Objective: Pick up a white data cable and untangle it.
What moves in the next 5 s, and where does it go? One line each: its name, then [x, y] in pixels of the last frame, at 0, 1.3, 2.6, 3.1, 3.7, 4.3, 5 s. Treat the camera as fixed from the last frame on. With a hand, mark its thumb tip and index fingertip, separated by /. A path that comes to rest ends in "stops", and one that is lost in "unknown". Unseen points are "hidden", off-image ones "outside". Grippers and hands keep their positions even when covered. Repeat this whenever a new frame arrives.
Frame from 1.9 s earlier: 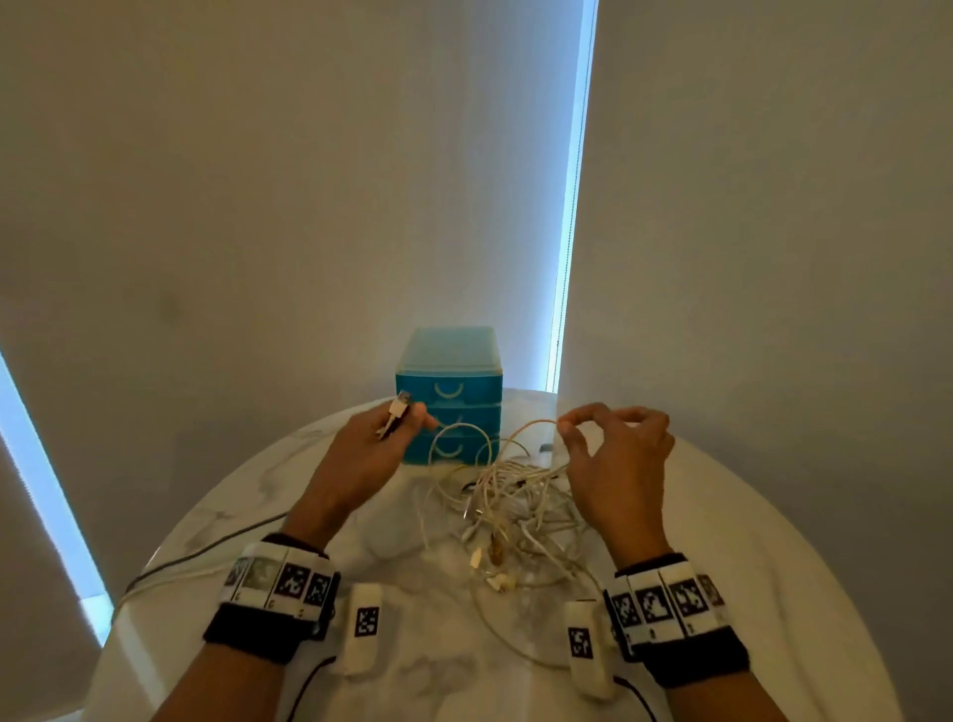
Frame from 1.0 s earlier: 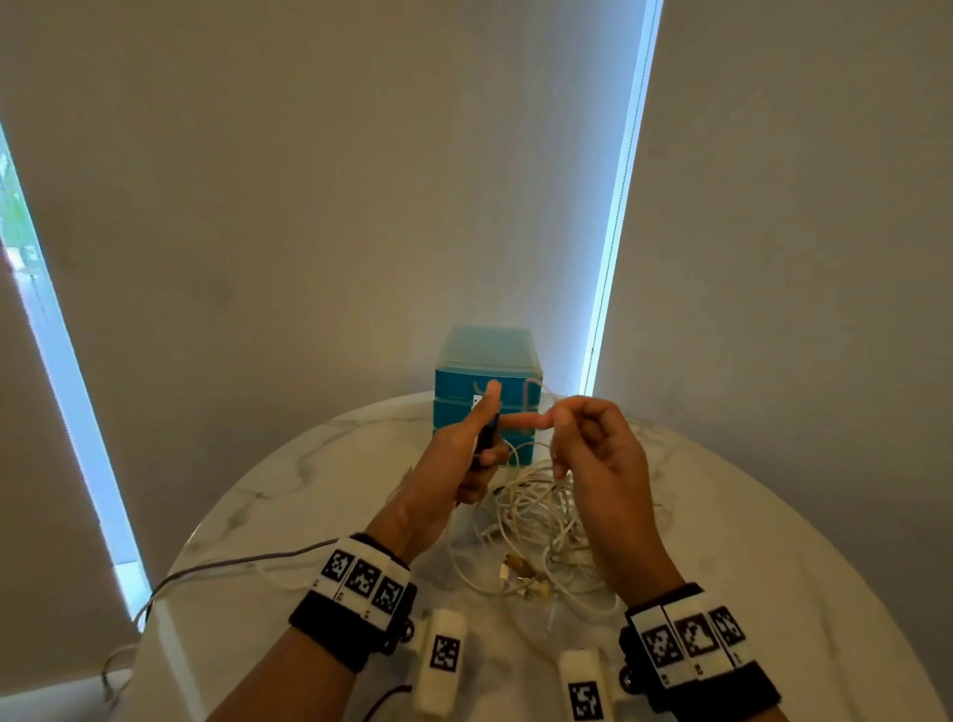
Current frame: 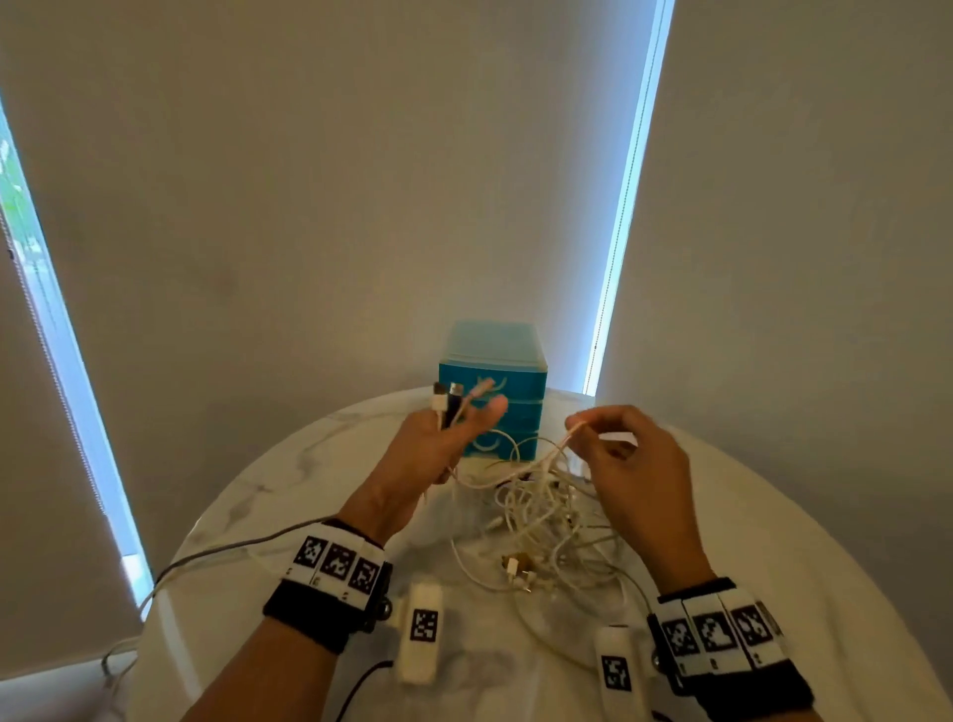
white data cable: [521, 470] [588, 363] [567, 375] [400, 348] [645, 434] [664, 430] [488, 405]
bunch of black and white USB cables: [447, 405] [448, 402] [490, 437] [481, 415] [475, 442] [457, 417] [284, 385]
tangled pile of white cables: [543, 529] [527, 529] [551, 529] [526, 546] [545, 530] [545, 526] [513, 527]
left hand: [498, 397]/[482, 435] [501, 397]/[512, 404] [543, 454]/[536, 458] [541, 426]/[540, 416] [516, 480]/[520, 461] [492, 421]/[497, 434] [306, 377]/[322, 397]
right hand: [578, 421]/[584, 419] [532, 490]/[520, 476] [591, 403]/[600, 378] [516, 472]/[516, 468] [612, 409]/[600, 414] [624, 412]/[607, 402] [650, 305]/[642, 288]

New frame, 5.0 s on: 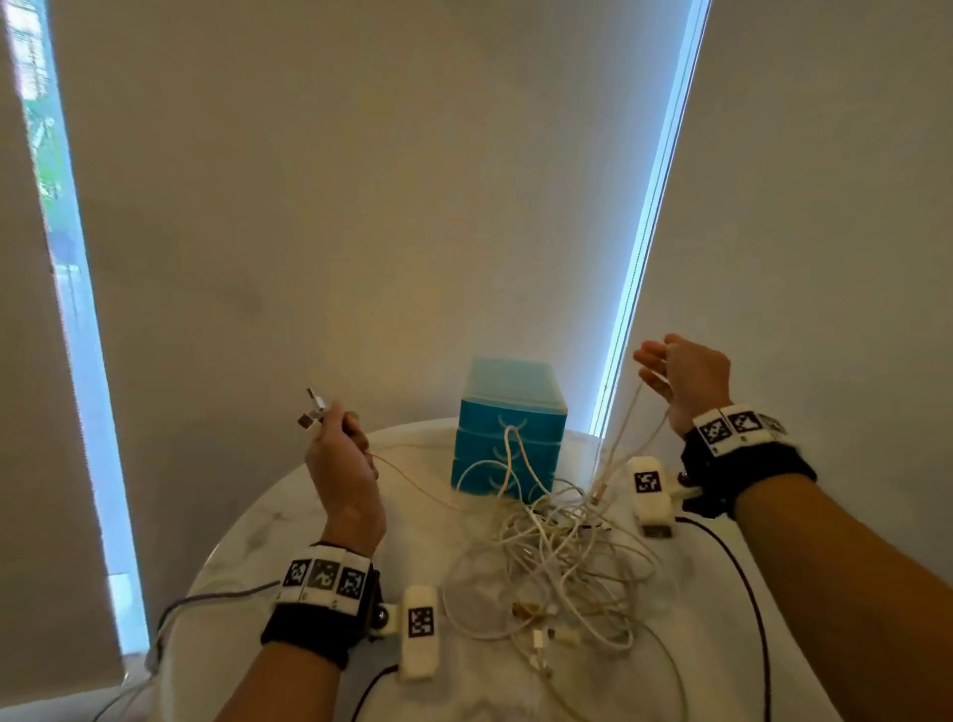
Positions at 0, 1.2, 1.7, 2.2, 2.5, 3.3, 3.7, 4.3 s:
white data cable: [514, 447] [513, 464] [413, 460] [358, 486] [354, 496] [318, 507] [351, 504] [349, 503]
white data cable: hidden hidden hidden hidden hidden [518, 542] [550, 458] [533, 436]
bunch of black and white USB cables: [319, 417] [339, 409] [362, 408] [475, 470] [477, 475] [461, 492] [471, 458] [453, 445]
left hand: [339, 409]/[356, 431] [357, 390]/[376, 425] [380, 388]/[398, 436] [505, 454]/[493, 499] [495, 462]/[493, 496] [501, 498]/[496, 508] [520, 455]/[527, 466] [492, 421]/[497, 436]
right hand: [673, 357]/[663, 340] [669, 302]/[668, 293] [441, 321]/[424, 327] [504, 442]/[493, 428] [499, 453]/[488, 442] [528, 544]/[517, 541] [574, 475]/[567, 478] [567, 482]/[562, 459]

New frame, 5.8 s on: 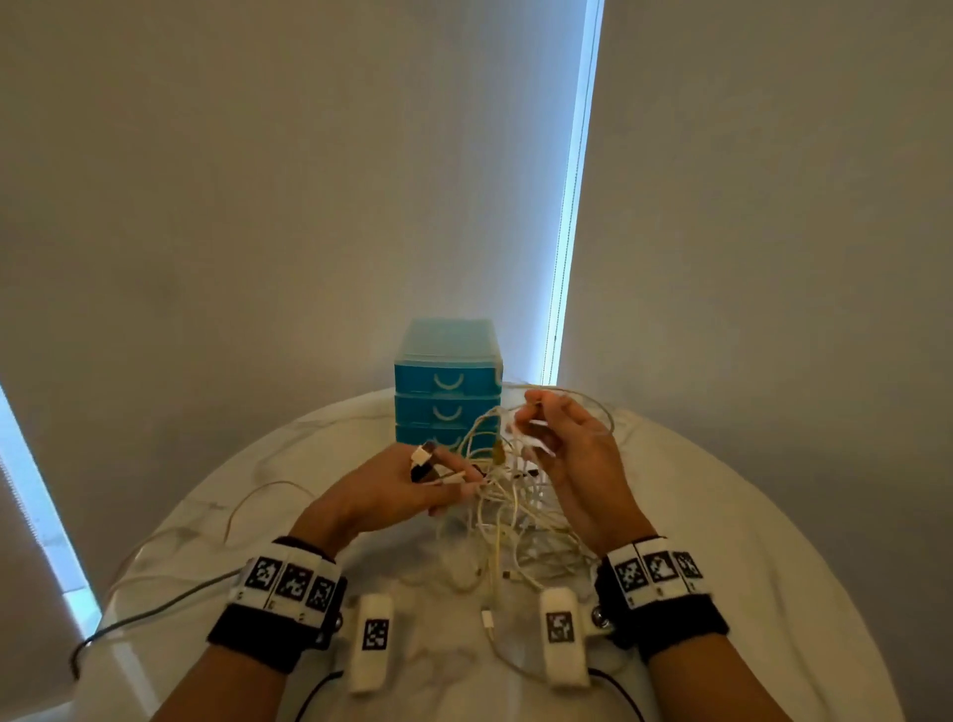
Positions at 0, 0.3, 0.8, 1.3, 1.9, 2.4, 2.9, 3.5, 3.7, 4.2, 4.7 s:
white data cable: [573, 395] [538, 475] [552, 465] [587, 437] [511, 351] [590, 414] [551, 419] [427, 399] [513, 449] [497, 301] [241, 424]
bunch of black and white USB cables: [423, 463] [390, 417] [402, 422] [439, 433] [407, 419] [405, 423] [379, 390] [241, 366] [405, 352] [398, 332] [216, 327]
tangled pile of white cables: [514, 506] [494, 517] [493, 516] [516, 514] [492, 518] [493, 520] [485, 528] stops
left hand: [473, 486]/[479, 482] [442, 412]/[441, 401] [446, 421]/[441, 388] [489, 455]/[501, 417] [445, 402]/[466, 419] [450, 411]/[453, 427] [424, 378]/[437, 397] [269, 321]/[297, 354] [466, 342]/[462, 344] [446, 316]/[451, 363] [239, 345]/[195, 357]
right hand: [550, 400]/[527, 400] [510, 413]/[489, 423] [541, 398]/[523, 402] [576, 369]/[562, 365] [521, 432]/[508, 427] [555, 393]/[533, 397] [492, 401]/[481, 388] [605, 377]/[555, 443] [598, 342]/[568, 415] [546, 327]/[552, 349] [422, 339]/[391, 333]

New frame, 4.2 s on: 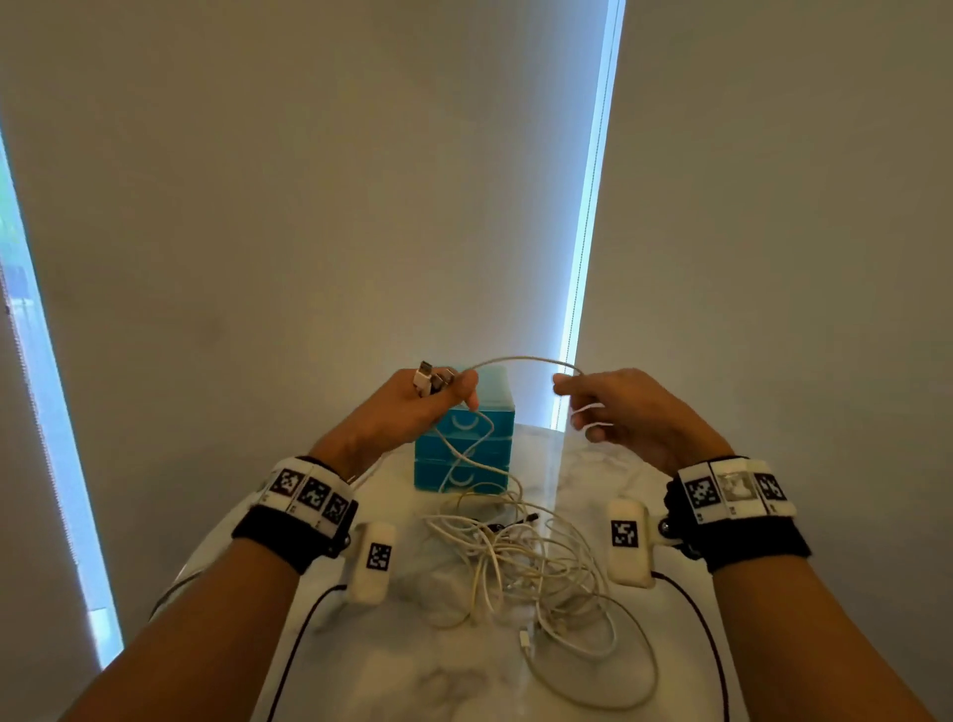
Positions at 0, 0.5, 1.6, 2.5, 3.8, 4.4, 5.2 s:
white data cable: [514, 359] [283, 454] [431, 411] hidden hidden hidden hidden
white data cable: hidden hidden hidden [492, 456] [463, 521] [496, 437] [494, 466]
bunch of black and white USB cables: [430, 383] [269, 369] [426, 411] [439, 449] [429, 478] [431, 475] [419, 472]
tangled pile of white cables: [524, 563] [524, 563] [524, 563] [489, 543] [488, 553] [495, 542] [481, 542]
left hand: [471, 371]/[473, 410] [288, 385]/[248, 394] [437, 418]/[444, 408] [471, 435]/[473, 461] [448, 461]/[432, 491] [433, 428]/[456, 482] [418, 427]/[424, 486]
right hand: [555, 382]/[560, 400] [449, 388]/[423, 382] [446, 398]/[446, 392] [510, 462]/[506, 481] [482, 521]/[479, 507] [563, 438]/[562, 426] [507, 474]/[507, 478]

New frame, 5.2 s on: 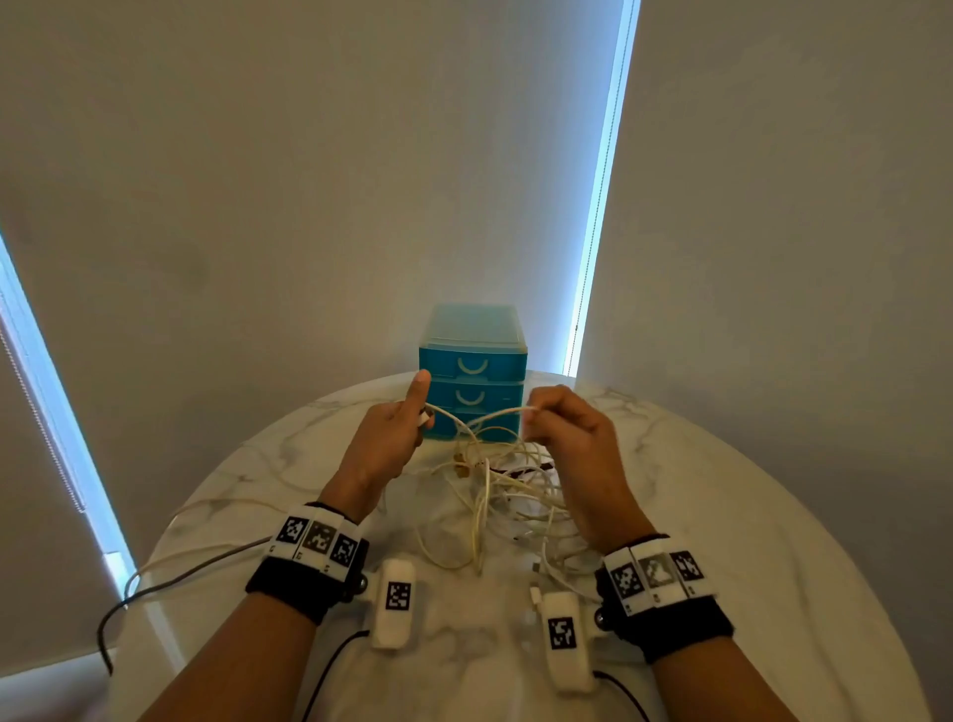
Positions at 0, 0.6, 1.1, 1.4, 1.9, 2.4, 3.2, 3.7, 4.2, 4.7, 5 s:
white data cable: [506, 411] [494, 414] [558, 383] [547, 441] [530, 446] [489, 447] [504, 353] [518, 403] [528, 400] [516, 367] [490, 360]
bunch of black and white USB cables: [423, 418] [413, 428] [436, 447] [423, 445] [413, 424] [425, 443] [418, 439] [412, 440] [353, 366] [442, 438] [393, 392]
left hand: [420, 368]/[428, 433] [412, 375]/[429, 430] [451, 384]/[438, 453] [484, 433]/[437, 474] [458, 433]/[449, 446] [467, 440]/[469, 441] [458, 442]/[460, 443] [460, 435]/[441, 458] [408, 365]/[399, 388] [492, 461]/[493, 435] [434, 365]/[435, 378]
right hand: [521, 420]/[521, 424] [543, 409]/[504, 407] [592, 405]/[559, 402] [575, 433]/[557, 439] [523, 459]/[533, 464] [492, 448]/[503, 493] [540, 330]/[530, 321] [575, 382]/[539, 398] [570, 410]/[534, 414] [562, 396]/[539, 382] [557, 405]/[544, 392]

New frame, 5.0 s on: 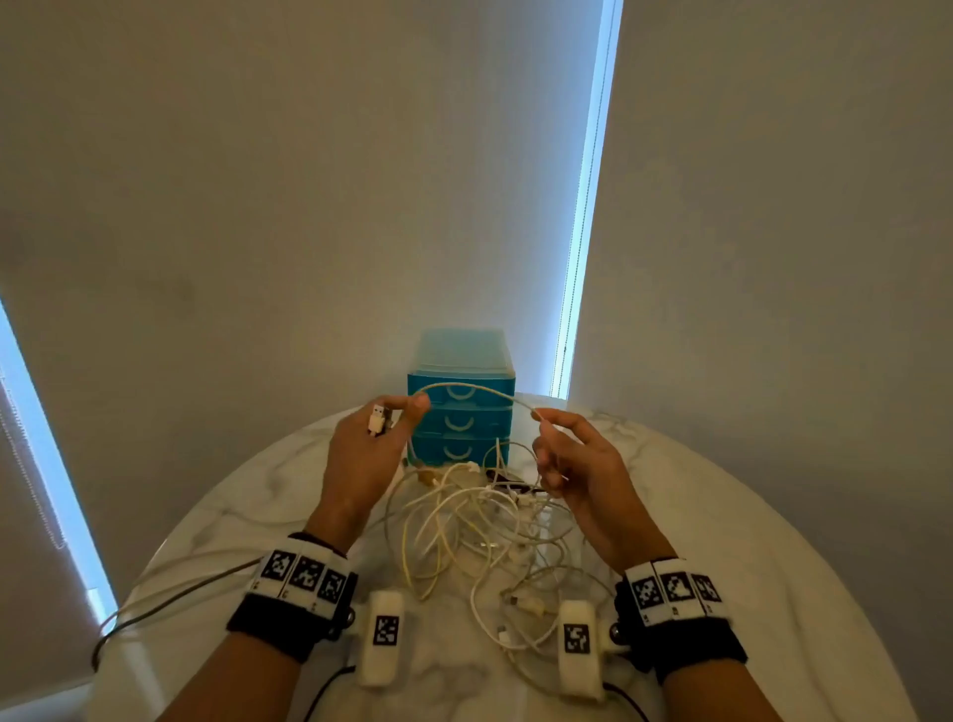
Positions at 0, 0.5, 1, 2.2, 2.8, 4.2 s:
white data cable: [476, 387] [497, 375] [495, 396] [461, 405] [489, 430] [507, 324]
bunch of black and white USB cables: [380, 421] [363, 423] [404, 426] [324, 410] [421, 435] [365, 347]
left hand: [420, 394]/[422, 406] [400, 401]/[404, 398] [463, 421]/[448, 385] [374, 377]/[363, 371] [474, 436]/[471, 434] [415, 320]/[418, 334]
right hand: [544, 432]/[530, 418] [602, 395]/[574, 401] [515, 437]/[509, 426] [542, 436]/[542, 442] [471, 468]/[475, 470] [558, 390]/[599, 363]

